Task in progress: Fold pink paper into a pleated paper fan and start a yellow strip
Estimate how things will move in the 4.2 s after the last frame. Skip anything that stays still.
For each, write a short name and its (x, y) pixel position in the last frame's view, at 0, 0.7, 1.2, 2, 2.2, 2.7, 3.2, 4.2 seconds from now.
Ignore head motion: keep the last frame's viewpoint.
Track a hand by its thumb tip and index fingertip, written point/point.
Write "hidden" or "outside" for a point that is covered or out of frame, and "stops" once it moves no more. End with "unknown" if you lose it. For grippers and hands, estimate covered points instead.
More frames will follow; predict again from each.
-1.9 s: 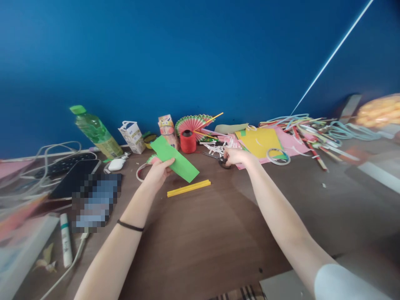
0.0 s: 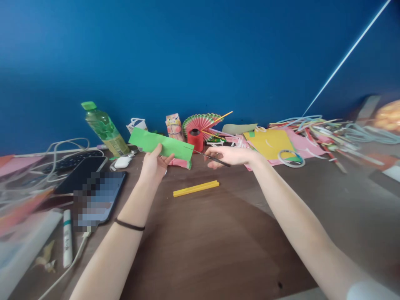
green paper strip: (161, 144) (166, 146) (167, 147) (167, 146) (167, 146) (171, 145) (177, 147) (177, 148)
left hand: (162, 144)/(161, 142) (166, 146)/(165, 145) (167, 146)/(165, 145) (171, 147)/(168, 145) (176, 149)/(171, 146) (181, 149)/(176, 146) (187, 151)/(183, 149) (178, 147)/(179, 148)

